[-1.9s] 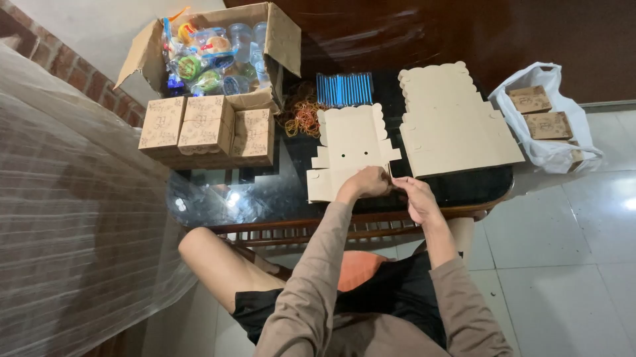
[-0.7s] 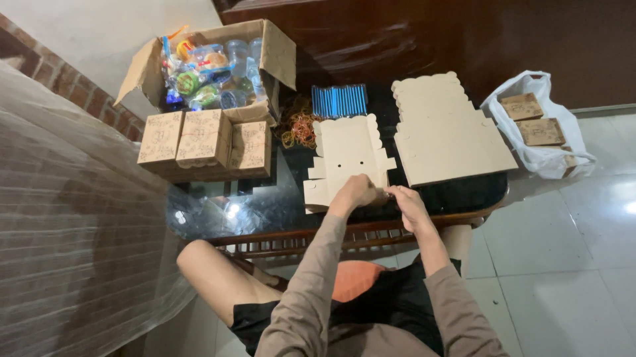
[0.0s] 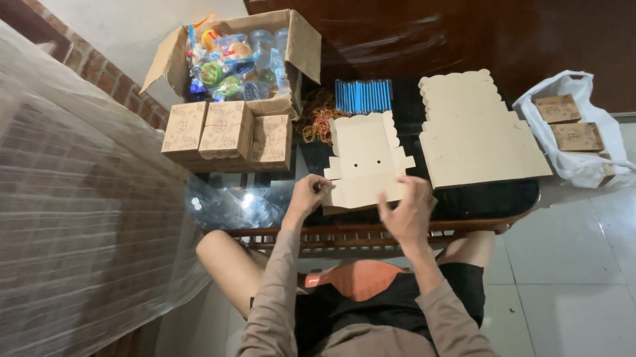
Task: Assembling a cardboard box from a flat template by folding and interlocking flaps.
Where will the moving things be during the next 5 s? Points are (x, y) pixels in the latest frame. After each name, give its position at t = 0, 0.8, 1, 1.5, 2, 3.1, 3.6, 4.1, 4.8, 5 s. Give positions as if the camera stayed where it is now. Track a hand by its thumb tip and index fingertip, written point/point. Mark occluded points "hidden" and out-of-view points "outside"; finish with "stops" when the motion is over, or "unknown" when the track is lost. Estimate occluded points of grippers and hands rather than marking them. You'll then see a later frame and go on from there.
left hand: (326, 191)/(331, 184) (325, 193)/(322, 181) (324, 191)/(318, 180) (324, 188)/(320, 181) (342, 197)/(318, 179) (330, 183)/(319, 187) (343, 192)/(347, 195) (347, 203)/(344, 204) (338, 198)/(341, 205) (342, 201)/(345, 204)
right hand: (380, 196)/(396, 184) (351, 202)/(358, 206) (348, 204)/(354, 205) (336, 197)/(352, 200) (335, 199)/(348, 212) (343, 196)/(352, 208) (343, 193)/(349, 202) (348, 198)/(358, 211) (349, 196)/(363, 208) (353, 197)/(360, 208)

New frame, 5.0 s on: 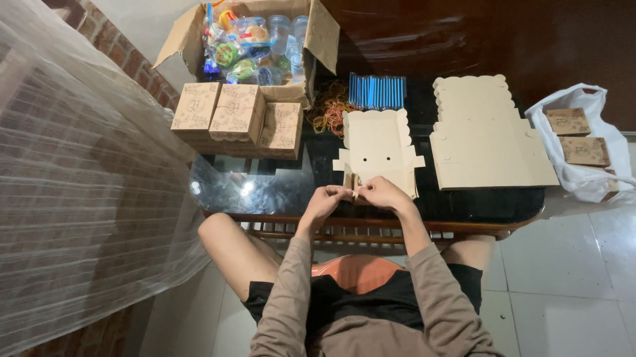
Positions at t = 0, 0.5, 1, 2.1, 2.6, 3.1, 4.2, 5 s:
left hand: (352, 193)/(353, 197) (354, 193)/(354, 196) (355, 190)/(352, 196) (353, 191)/(354, 197) (358, 187)/(353, 193) (356, 187)/(355, 193) (349, 181)/(334, 171) (352, 166)/(355, 157)
right hand: (360, 191)/(366, 203) (359, 193)/(359, 197) (359, 192)/(359, 196) (357, 193)/(361, 197) (355, 188)/(363, 196) (357, 192)/(361, 196) (362, 194)/(377, 181) (371, 191)/(366, 163)

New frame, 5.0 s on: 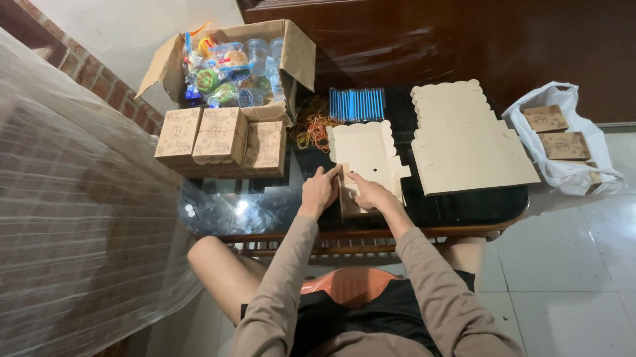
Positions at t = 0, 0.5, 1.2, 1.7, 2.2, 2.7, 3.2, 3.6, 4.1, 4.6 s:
left hand: (335, 179)/(339, 170) (336, 186)/(337, 183) (338, 179)/(341, 163) (340, 180)/(340, 165) (339, 180)/(340, 164) (339, 180)/(341, 165) (340, 180)/(340, 165) (339, 179)/(340, 166) (335, 187)/(337, 169) (342, 172)/(343, 170)
right hand: (356, 202)/(349, 175) (354, 201)/(349, 176) (353, 199)/(355, 174) (411, 179)/(415, 172) (410, 184)/(397, 174) (411, 177)/(386, 162) (407, 179)/(390, 178) (401, 181)/(393, 183) (400, 180)/(391, 175) (403, 179)/(394, 165)

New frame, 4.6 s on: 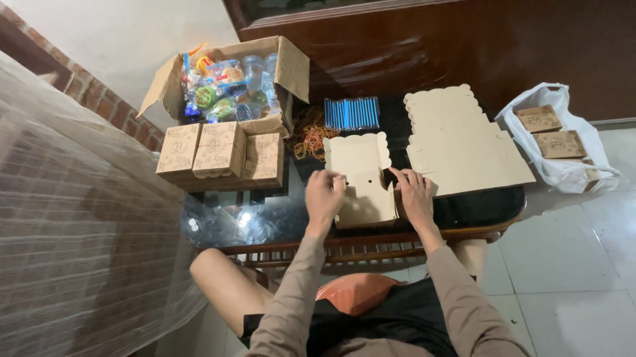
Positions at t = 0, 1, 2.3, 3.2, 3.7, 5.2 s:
cardboard box template with scalloped lid: (361, 179) (359, 180) (361, 176) (362, 179) (366, 194) (364, 181)
left hand: (338, 180)/(339, 177) (378, 203)/(377, 200) (385, 195)/(378, 198) (390, 183)/(386, 203) (381, 174)/(375, 180) (392, 178)/(381, 185)
right hand: (400, 184)/(390, 171) (380, 166)/(389, 174) (378, 159)/(383, 168) (379, 174)/(381, 179) (395, 174)/(387, 183) (394, 179)/(393, 180)

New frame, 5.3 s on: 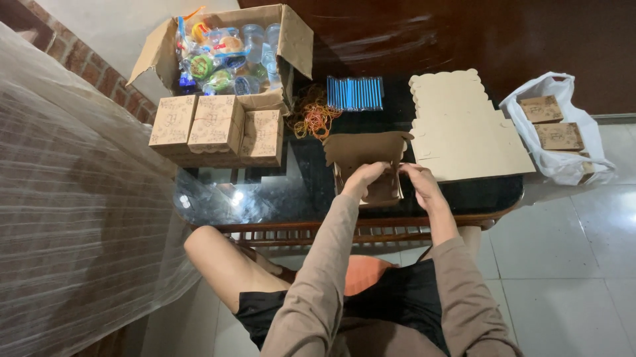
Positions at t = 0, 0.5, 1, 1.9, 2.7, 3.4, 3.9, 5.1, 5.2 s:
cardboard box template with scalloped lid: (367, 167) (367, 165) (367, 164) (369, 177) (369, 178) (369, 178) (372, 179) (365, 164) (366, 166)
left hand: (394, 162)/(380, 170) (392, 163)/(387, 172) (392, 166)/(380, 172) (383, 151)/(369, 165) (384, 161)/(363, 166) (392, 164)/(363, 164) (397, 167)/(366, 164) (382, 170)/(380, 173) (356, 158)/(356, 160)
right hand: (397, 166)/(396, 166) (390, 165)/(395, 164) (400, 168)/(396, 165) (397, 166)/(397, 162) (399, 171)/(397, 162) (401, 170)/(398, 160) (399, 164)/(396, 161) (377, 159)/(387, 172) (379, 160)/(389, 172)

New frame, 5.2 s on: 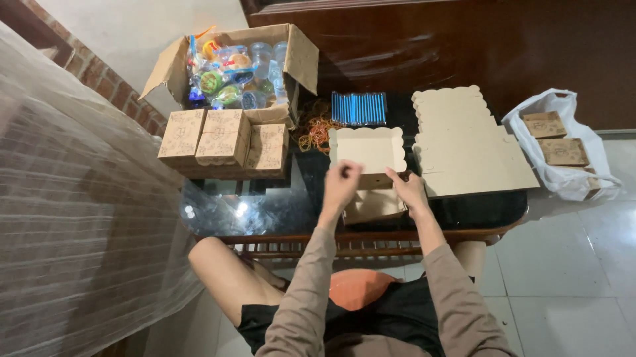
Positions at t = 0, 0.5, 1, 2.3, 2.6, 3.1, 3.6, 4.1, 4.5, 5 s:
left hand: (360, 167)/(360, 169) (342, 189)/(339, 196) (339, 184)/(339, 188) stops
right hand: (382, 170)/(392, 182) (386, 172)/(404, 169) (344, 174)/(344, 176) (339, 183)/(345, 188) (345, 181)/(348, 185) (345, 186)/(345, 188) (345, 185)/(347, 187) (338, 189)/(340, 191) (346, 185)/(346, 187) (343, 185)/(342, 187)

